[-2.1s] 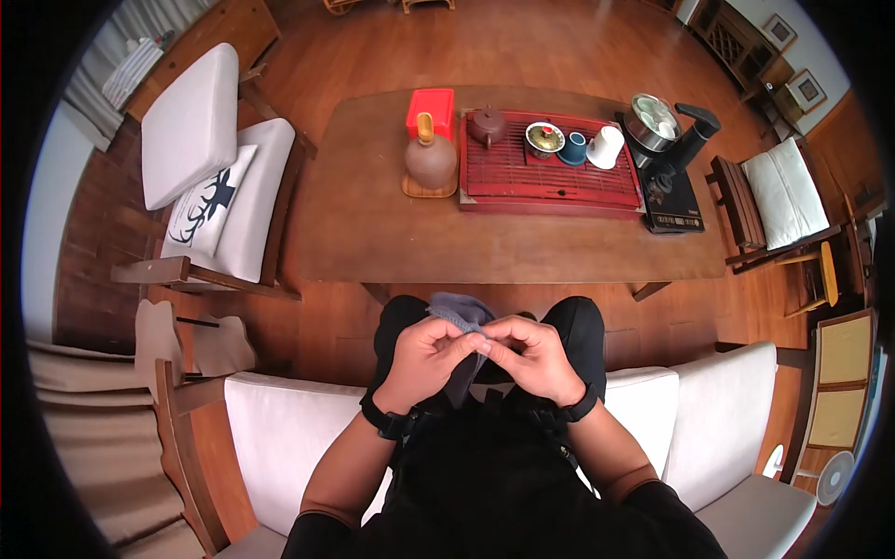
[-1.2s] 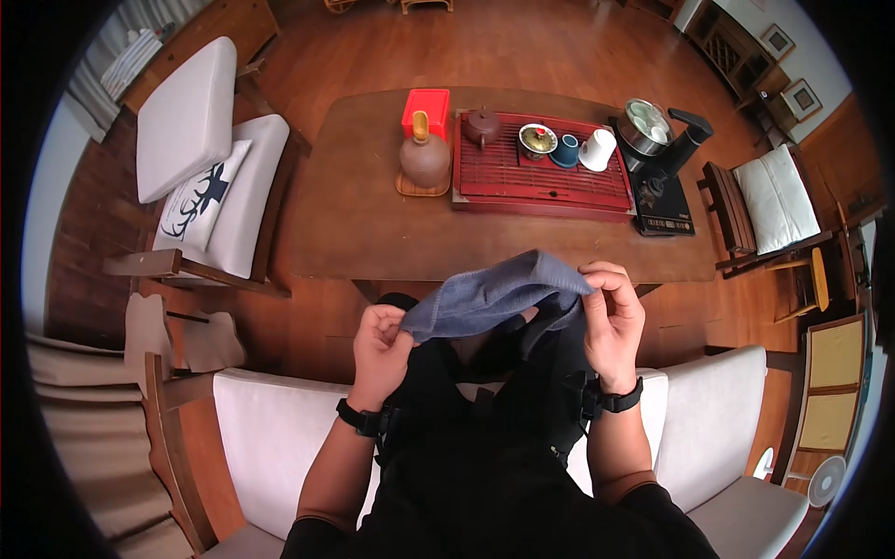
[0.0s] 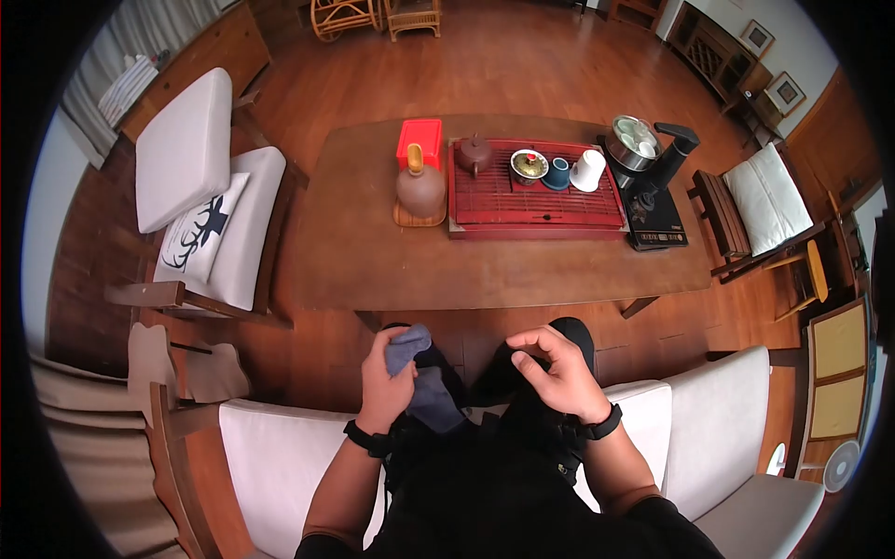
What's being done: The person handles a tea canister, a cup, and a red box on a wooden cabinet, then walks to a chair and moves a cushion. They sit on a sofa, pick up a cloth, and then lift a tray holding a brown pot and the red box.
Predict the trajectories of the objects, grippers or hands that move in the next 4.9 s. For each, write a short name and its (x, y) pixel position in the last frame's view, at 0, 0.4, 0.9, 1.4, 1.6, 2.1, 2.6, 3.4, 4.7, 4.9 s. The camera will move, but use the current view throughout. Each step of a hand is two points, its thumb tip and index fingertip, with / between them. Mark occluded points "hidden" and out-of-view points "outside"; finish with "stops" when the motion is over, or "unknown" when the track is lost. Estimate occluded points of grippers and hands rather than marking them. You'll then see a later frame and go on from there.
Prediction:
small wooden tray: (418, 212) (418, 212) (418, 212) (418, 212) (418, 212) (418, 212) (418, 212) (417, 212) (398, 241) (400, 246)
round brown clay pot: (421, 189) (421, 189) (421, 189) (421, 189) (421, 189) (421, 189) (421, 189) (421, 189) (413, 227) (417, 230)
red box: (420, 140) (420, 140) (420, 140) (420, 140) (420, 140) (420, 140) (420, 140) (420, 140) (387, 183) (382, 189)
right hand: (518, 360)/(513, 344) (515, 352)/(515, 338) (550, 341)/(571, 309) stops

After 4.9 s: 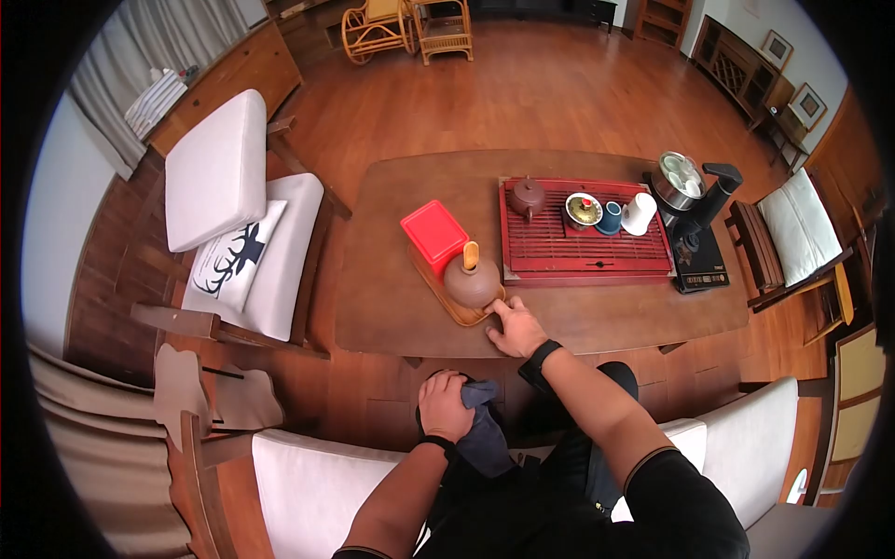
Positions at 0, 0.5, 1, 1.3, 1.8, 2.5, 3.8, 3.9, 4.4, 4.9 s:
blue-gray cloth: (482, 426) (482, 427) (483, 428) (481, 430) (481, 429) (456, 353) (479, 371) (483, 374) (456, 397) (454, 432)
small wooden tray: (453, 293) (454, 303) (467, 317) (475, 328) (504, 336) (514, 338) (534, 347) (544, 351) (563, 386) (549, 430)
round brown clay pot: (473, 279) (480, 288) (499, 300) (509, 302) (539, 305) (552, 308) (577, 321) (586, 326) (618, 402) (596, 441)
red box: (435, 233) (433, 251) (447, 266) (445, 290) (474, 305) (483, 305) (500, 327) (505, 330) (528, 414) (514, 456)
left hand: (468, 400)/(464, 381) (467, 400)/(464, 381) (466, 399)/(464, 381) (465, 399)/(463, 382) (463, 398)/(456, 371) (444, 307)/(448, 310) (469, 332)/(473, 327) (472, 333)/(478, 328) (483, 407)/(491, 398) (463, 435)/(486, 431)
right hand: (491, 331)/(490, 310) (493, 336)/(503, 314) (515, 329)/(521, 322) (531, 320)/(534, 314) (556, 318)/(560, 308) (570, 325)/(572, 309) (601, 305)/(585, 307) (609, 311)/(592, 311) (641, 374)/(617, 357) (618, 407)/(595, 392)

